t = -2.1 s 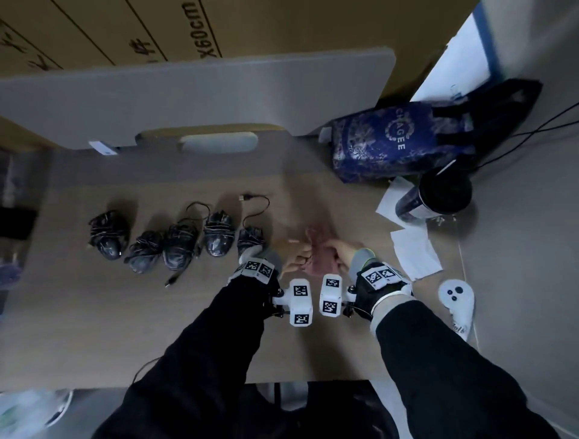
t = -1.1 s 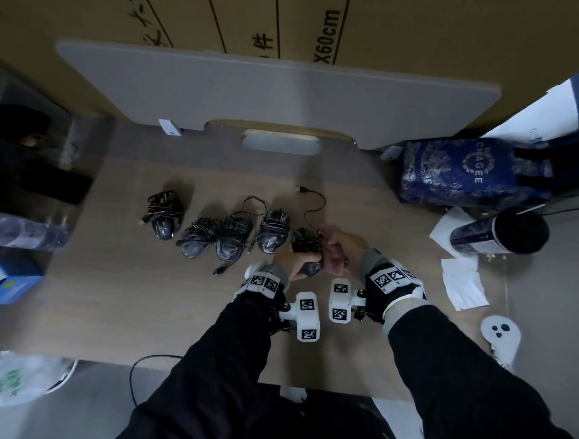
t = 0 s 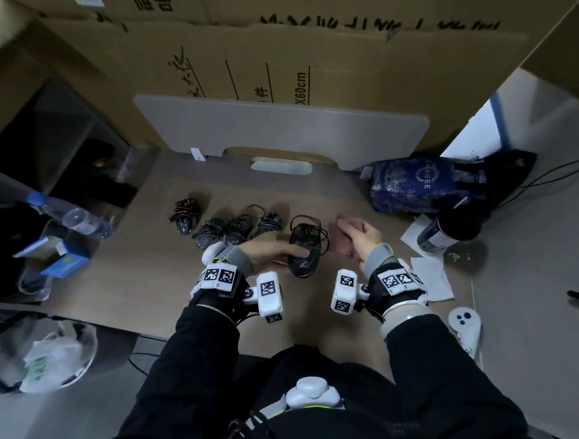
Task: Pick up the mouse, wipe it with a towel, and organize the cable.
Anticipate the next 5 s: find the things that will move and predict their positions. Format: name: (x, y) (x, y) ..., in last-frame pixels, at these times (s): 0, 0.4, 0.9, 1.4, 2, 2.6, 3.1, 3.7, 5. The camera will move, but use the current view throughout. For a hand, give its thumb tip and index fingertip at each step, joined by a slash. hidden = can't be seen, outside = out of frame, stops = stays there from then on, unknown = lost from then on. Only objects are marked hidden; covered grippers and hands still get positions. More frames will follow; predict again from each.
black wired mouse: (304, 249) (310, 239) (317, 244) (325, 233) (316, 244) (320, 232) (315, 238) (318, 227) (294, 216)
pink towel: (345, 235) (353, 231) (332, 228) (355, 218) (312, 215) (334, 199) (328, 214) (343, 203) (313, 217)
left hand: (307, 253)/(309, 244) (313, 242)/(315, 237) (331, 241)/(325, 226) (329, 247)/(324, 233) (329, 249)/(332, 235) (333, 234)/(329, 227) (330, 240)/(323, 236) (317, 201)/(333, 222) (280, 198)/(304, 199)
right hand: (338, 219)/(343, 222) (349, 211)/(351, 215) (324, 221)/(327, 209) (362, 193)/(350, 206) (311, 215)/(311, 204) (341, 182)/(330, 187) (331, 198)/(319, 206) (349, 186)/(341, 187) (310, 216)/(316, 207)

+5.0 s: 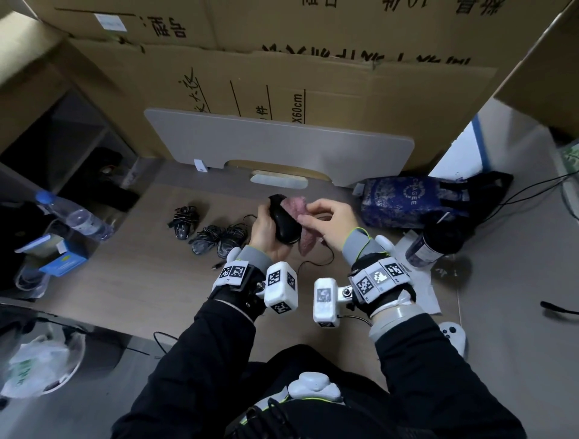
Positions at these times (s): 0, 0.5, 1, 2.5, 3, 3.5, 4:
black wired mouse: (284, 220) (278, 210) (289, 221) (293, 235) (283, 225) (292, 239) (295, 243)
pink towel: (301, 221) (294, 230) (290, 236) (302, 222) (293, 235) (293, 215) (313, 221)
left hand: (272, 203)/(295, 206) (269, 195)/(295, 205) (301, 210)/(338, 239) (286, 210)/(303, 220) (272, 209)/(293, 217) (291, 214)/(308, 225) (299, 216)/(311, 233)
right hand: (299, 220)/(304, 212) (291, 236)/(304, 229) (291, 242)/(291, 226) (302, 222)/(302, 200) (290, 234)/(291, 226) (293, 218)/(294, 200) (312, 206)/(311, 205)

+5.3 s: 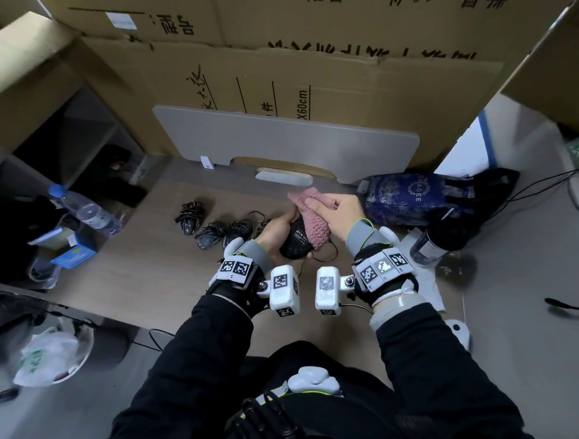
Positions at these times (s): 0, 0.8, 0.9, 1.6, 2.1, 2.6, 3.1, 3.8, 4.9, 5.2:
black wired mouse: (298, 238) (297, 220) (290, 212) (286, 212) (288, 219) (296, 226) (302, 229) (304, 224) (299, 227) (303, 229)
pink towel: (313, 215) (315, 217) (311, 221) (308, 220) (306, 229) (314, 225) (320, 207) (327, 214) (322, 226) (329, 214)
left hand: (298, 203)/(319, 228) (285, 199)/(310, 204) (277, 195)/(304, 203) (273, 192)/(296, 201) (277, 199)/(300, 209) (296, 204)/(315, 203) (309, 209)/(314, 213) (324, 233)/(315, 225) (312, 246)/(304, 223) (316, 243)/(309, 222)
right hand: (305, 199)/(307, 202) (304, 211)/(311, 207) (299, 215)/(308, 213) (302, 203)/(300, 204) (290, 223)/(301, 217) (302, 211)/(307, 206) (325, 194)/(323, 193) (322, 204)/(324, 199) (319, 202)/(320, 204) (333, 194)/(335, 194)

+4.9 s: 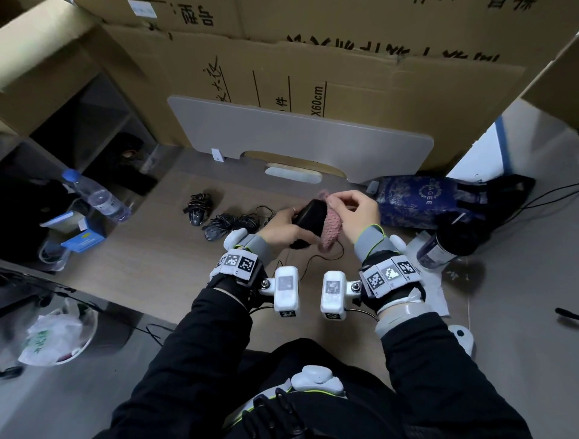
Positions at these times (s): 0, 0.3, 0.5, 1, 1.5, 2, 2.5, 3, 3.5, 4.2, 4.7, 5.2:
pink towel: (331, 223) (339, 212) (333, 215) (334, 215) (325, 216) (331, 216) (328, 212) (334, 215) (329, 218) (332, 222) (330, 218) (335, 218)
left hand: (320, 242)/(313, 219) (325, 240)/(318, 218) (323, 235)/(318, 217) (323, 232)/(320, 217) (321, 229)/(319, 213) (316, 202)/(318, 213) (316, 208)/(316, 215) (314, 213)/(314, 216) (313, 212)/(312, 215) (312, 213)/(313, 216) (318, 209)/(316, 213) (317, 206)/(316, 212)
right hand: (329, 198)/(331, 201) (345, 191)/(347, 191) (325, 197)/(331, 193) (329, 196)/(333, 193) (315, 208)/(322, 200) (329, 203)/(335, 198) (325, 198)/(330, 193) (333, 196)/(336, 194) (326, 207)/(329, 203) (326, 208)/(329, 204) (328, 196)/(331, 194) (335, 202)/(338, 199)

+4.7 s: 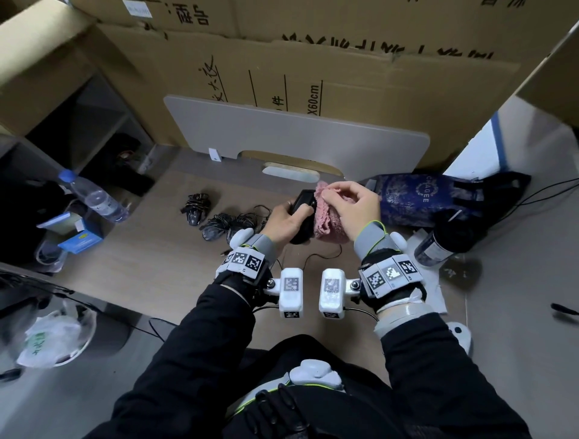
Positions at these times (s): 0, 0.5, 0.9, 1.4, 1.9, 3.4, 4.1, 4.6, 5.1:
black wired mouse: (302, 217) (306, 216) (301, 218) (305, 219) (304, 219) (314, 235) (315, 242) (284, 251) (300, 263)
pink towel: (327, 215) (331, 216) (319, 214) (328, 214) (328, 211) (326, 199) (320, 198) (360, 194) (327, 195)
left hand: (314, 207)/(312, 211) (313, 204)/(312, 211) (314, 205)/(311, 211) (312, 209)/(312, 213) (314, 207)/(313, 212) (322, 230)/(311, 203) (318, 219)/(320, 230) (289, 219)/(286, 233) (316, 209)/(301, 220)
right hand: (324, 194)/(327, 191) (331, 199)/(334, 197) (314, 201)/(318, 195) (330, 197)/(332, 193) (327, 193)/(330, 191) (324, 195)/(321, 203) (324, 195)/(317, 201) (368, 185)/(362, 193) (328, 186)/(322, 192)

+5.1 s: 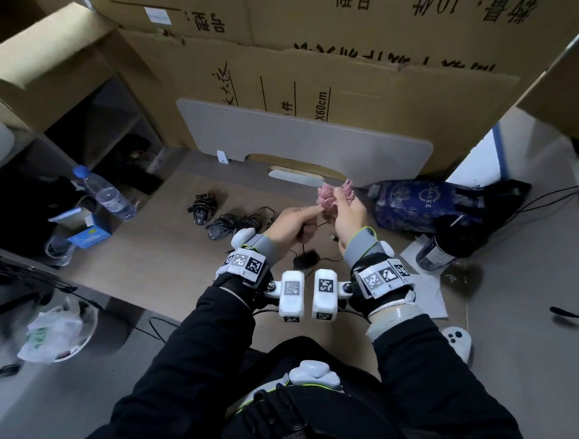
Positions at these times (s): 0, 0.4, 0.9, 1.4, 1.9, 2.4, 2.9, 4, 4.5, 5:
black wired mouse: (306, 260) (312, 249) (319, 238) (300, 268) (295, 244) (290, 244) (276, 251) (279, 258) (309, 244) (288, 260)
pink towel: (333, 196) (369, 196) (326, 206) (349, 199) (353, 227) (314, 211) (369, 207) (370, 206) (319, 216) (341, 221)
left hand: (323, 209)/(308, 219) (292, 211)/(282, 217) (306, 212)/(301, 194) (317, 220)/(326, 242) (288, 193)/(301, 201) (296, 189)/(315, 221) (292, 207)/(283, 221) (298, 211)/(289, 228) (305, 214)/(309, 225) (305, 212)/(294, 226)
right hand: (335, 188)/(328, 194) (377, 189)/(371, 199) (327, 196)/(321, 204) (354, 193)/(348, 199) (355, 221)/(350, 228) (315, 204)/(311, 208) (372, 196)/(368, 209) (373, 197)/(371, 209) (321, 206)/(319, 214) (345, 215)/(341, 222)

